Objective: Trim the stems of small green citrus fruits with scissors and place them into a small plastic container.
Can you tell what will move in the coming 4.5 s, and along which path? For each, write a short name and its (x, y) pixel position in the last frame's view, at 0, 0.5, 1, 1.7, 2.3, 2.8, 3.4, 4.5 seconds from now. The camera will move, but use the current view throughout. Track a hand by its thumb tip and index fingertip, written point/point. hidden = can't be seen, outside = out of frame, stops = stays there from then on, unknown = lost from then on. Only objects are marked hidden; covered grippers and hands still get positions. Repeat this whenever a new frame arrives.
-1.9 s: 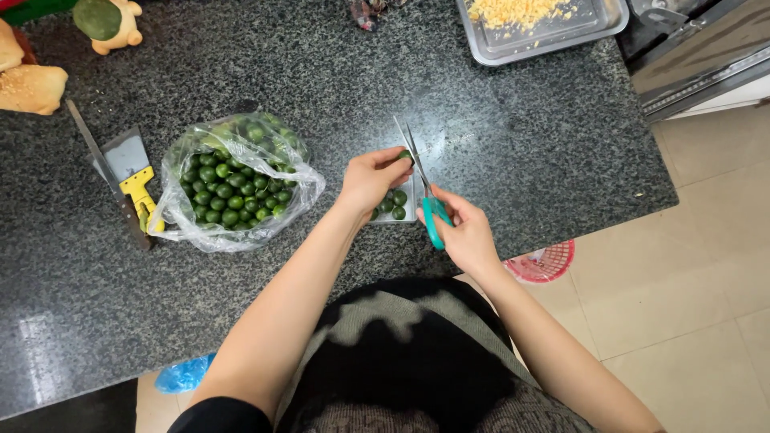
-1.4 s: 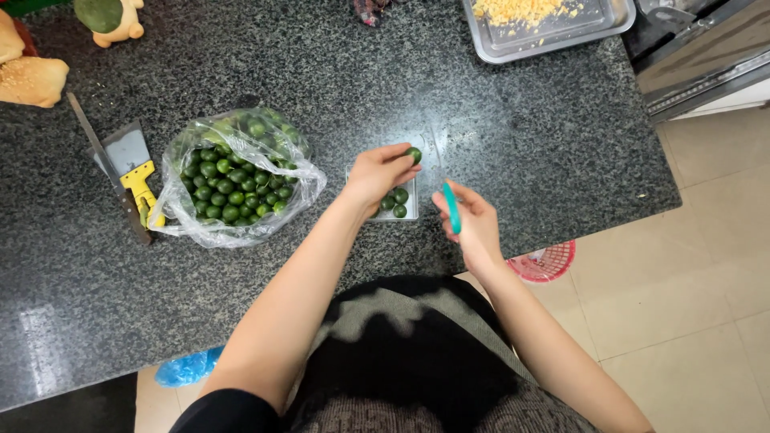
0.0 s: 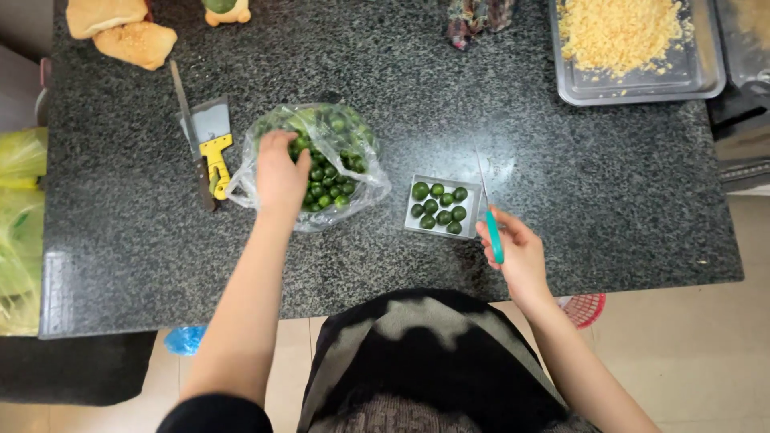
teal-handled scissors: (488, 210) (456, 211) (489, 208) (512, 220) (496, 214) (480, 212) (484, 216) (449, 217)
small green citrus fruit: (297, 144) (425, 172) (468, 166) (487, 174) hidden hidden hidden hidden
small green citrus fruit: hidden hidden hidden hidden hidden hidden (287, 149) (419, 185)
left hand: (306, 155)/(296, 139) (432, 178)/(422, 165) (475, 175)/(463, 161) (488, 184)/(483, 168) (346, 200)/(357, 194) (352, 219)/(374, 197) (292, 159)/(283, 142) (409, 174)/(413, 181)
right hand: (478, 226)/(490, 212) (448, 245)/(464, 210) (483, 236)/(498, 201) (499, 229)/(514, 215) (485, 222)/(498, 211) (469, 224)/(482, 211) (473, 230)/(486, 216) (458, 251)/(460, 212)

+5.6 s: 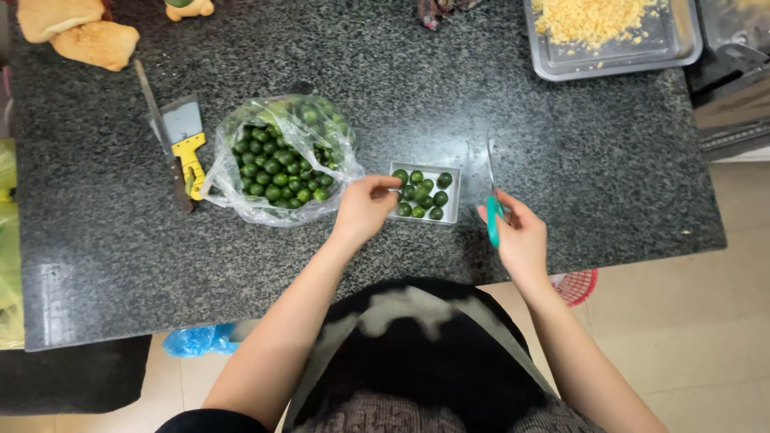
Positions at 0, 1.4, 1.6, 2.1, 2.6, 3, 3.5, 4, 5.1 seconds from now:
teal-handled scissors: (493, 196) (473, 204) (473, 205) (471, 205) (467, 199) (474, 200) (470, 204) (480, 197) (459, 203)
clear plastic bag of green citrus: (283, 160) (299, 160) (301, 159) (290, 158) stops
small green citrus fruit: hidden hidden hidden (421, 147) (445, 163) (454, 162) (447, 167) hidden hidden
left hand: (396, 200)/(401, 185) (326, 147)/(301, 136) (327, 149)/(307, 143) (425, 157)/(411, 138) (449, 168)/(439, 156) (457, 166)/(445, 155) (448, 170)/(440, 160) (376, 182)/(390, 167) (362, 170)/(354, 144)
right hand: (481, 209)/(498, 195) (463, 222)/(480, 202) (463, 222)/(479, 200) (458, 227)/(478, 195) (466, 230)/(477, 194) (476, 228)/(484, 194) (465, 225)/(473, 198) (471, 209)/(484, 197) (450, 224)/(465, 199)

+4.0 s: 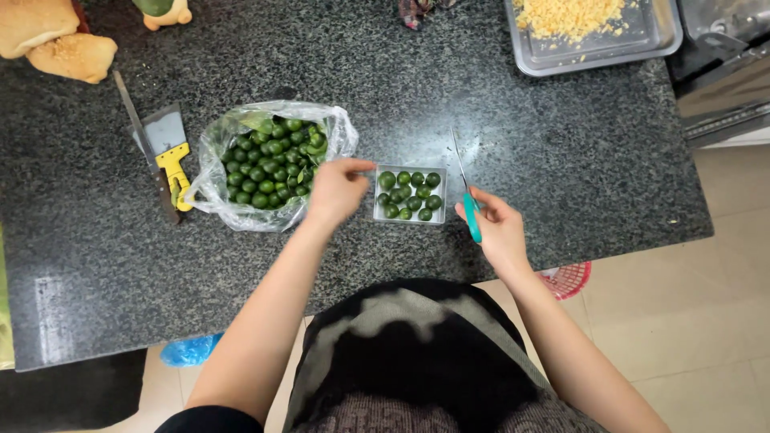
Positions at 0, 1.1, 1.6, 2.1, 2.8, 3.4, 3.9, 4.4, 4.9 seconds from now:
teal-handled scissors: (468, 194) (447, 201) (418, 206) (427, 203) (440, 195) (454, 195) (437, 194) (434, 196) (428, 199)
small light green citrus fruit: hidden (340, 157) (375, 169) (390, 165) (408, 159) (436, 187) stops
small green citrus fruit: hidden hidden hidden hidden hidden hidden hidden (343, 135) (376, 130)
left hand: (364, 183)/(377, 167) (348, 173)/(338, 146) (390, 181)/(376, 164) (402, 178)/(392, 158) (414, 166)/(400, 151) (322, 176)/(325, 166) (295, 138)/(279, 125) (351, 148)/(324, 124) (381, 138)/(373, 120)
right hand: (459, 206)/(472, 193) (439, 222)/(452, 197) (425, 238)/(422, 200) (435, 232)/(431, 195) (445, 218)/(444, 189) (451, 216)/(464, 193) (433, 218)/(443, 190) (428, 222)/(441, 191) (433, 232)/(434, 196)

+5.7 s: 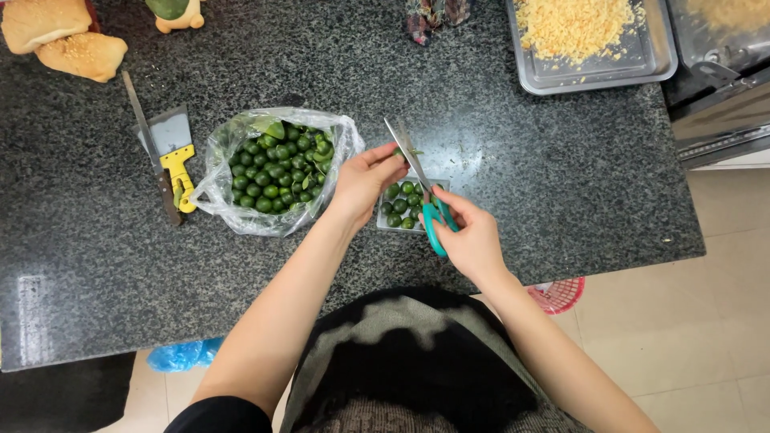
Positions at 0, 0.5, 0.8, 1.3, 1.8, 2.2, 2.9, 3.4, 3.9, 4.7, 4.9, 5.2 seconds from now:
teal-handled scissors: (427, 195) (425, 192) (424, 193) (451, 189) (440, 196) (443, 200) (423, 210) (419, 205) (419, 210) (449, 198) (442, 200) (439, 201)
small green citrus fruit: hidden hidden hidden hidden (267, 141) (271, 147) (376, 158) (389, 168) (387, 173) hidden hidden hidden
left hand: (403, 158)/(395, 146) (402, 155)/(393, 145) (397, 161)/(390, 151) (328, 189)/(343, 185) (276, 143)/(264, 141) (278, 148)/(269, 143) (370, 162)/(369, 149) (389, 167)/(387, 156) (383, 172)/(379, 163) (295, 193)/(301, 188) (278, 218)/(287, 217) (283, 224)/(285, 231)
right hand: (423, 220)/(434, 189) (416, 213)/(429, 182) (417, 213)/(427, 185) (442, 207)/(457, 189) (433, 214)/(448, 193) (435, 220)/(450, 198) (420, 238)/(428, 200) (427, 236)/(426, 196) (430, 235)/(423, 198) (441, 217)/(455, 196) (437, 221)/(450, 198) (433, 223)/(445, 199)

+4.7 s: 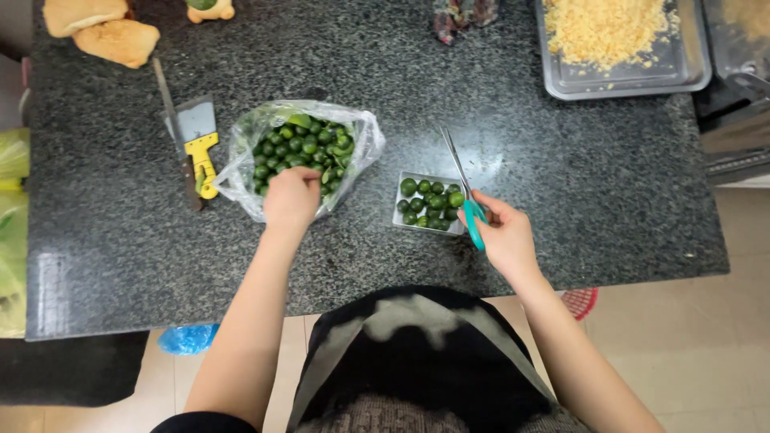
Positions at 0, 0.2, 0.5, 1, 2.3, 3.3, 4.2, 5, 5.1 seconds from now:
teal-handled scissors: (468, 196) (462, 198) (458, 199) (452, 206) (409, 218) (412, 204) (471, 181) (449, 194) (447, 195)
small green citrus fruit: hidden hidden hidden hidden (359, 174) (380, 170) (401, 174) hidden hidden
left hand: (313, 182)/(320, 179) (295, 206)/(303, 207) (300, 213)/(302, 220) (286, 224)/(271, 234) (353, 181)/(352, 164) (378, 174)/(376, 155) (399, 182)/(397, 162) (282, 196)/(286, 185) (286, 189)/(296, 181)
right hand: (460, 215)/(474, 194) (455, 219)/(469, 196) (451, 221)/(464, 198) (445, 227)/(459, 202) (413, 250)/(412, 208) (423, 233)/(420, 194) (459, 194)/(470, 180) (439, 211)/(453, 195) (437, 212)/(450, 195)

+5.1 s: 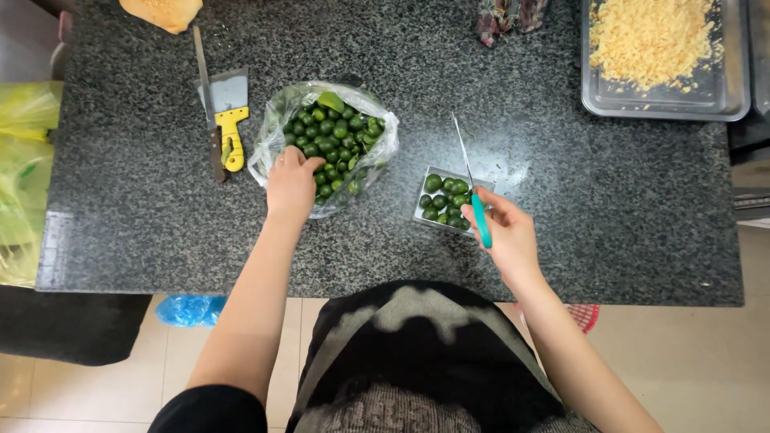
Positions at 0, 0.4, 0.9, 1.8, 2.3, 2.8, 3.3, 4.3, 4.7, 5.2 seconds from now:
teal-handled scissors: (474, 192) (483, 198) (456, 209) (490, 202) (482, 207) (472, 205) (471, 210) (465, 210) (465, 209) (451, 206)
small green citrus fruit: hidden (322, 155) (415, 168) hidden hidden hidden hidden hidden hidden hidden
small green citrus fruit: hidden hidden hidden hidden (314, 148) (339, 143) hidden hidden hidden hidden
small light green citrus fruit: hidden hidden hidden hidden hidden hidden hidden (360, 188) (354, 166) (413, 156)
left hand: (310, 171)/(320, 164) (326, 169)/(321, 146) (413, 168)/(412, 151) (318, 169)/(314, 156) (326, 151)/(319, 143) (327, 144)/(334, 133) (325, 169)/(324, 170) (362, 199)/(353, 186) (359, 177)/(346, 159) (417, 162)/(409, 155)
right hand: (463, 208)/(476, 193) (472, 217)/(486, 203) (445, 234)/(460, 201) (478, 220)/(497, 197) (472, 228)/(490, 202) (462, 230)/(479, 201) (463, 232)/(479, 205) (457, 233)/(472, 206) (457, 233)/(473, 203) (453, 235)/(458, 194)

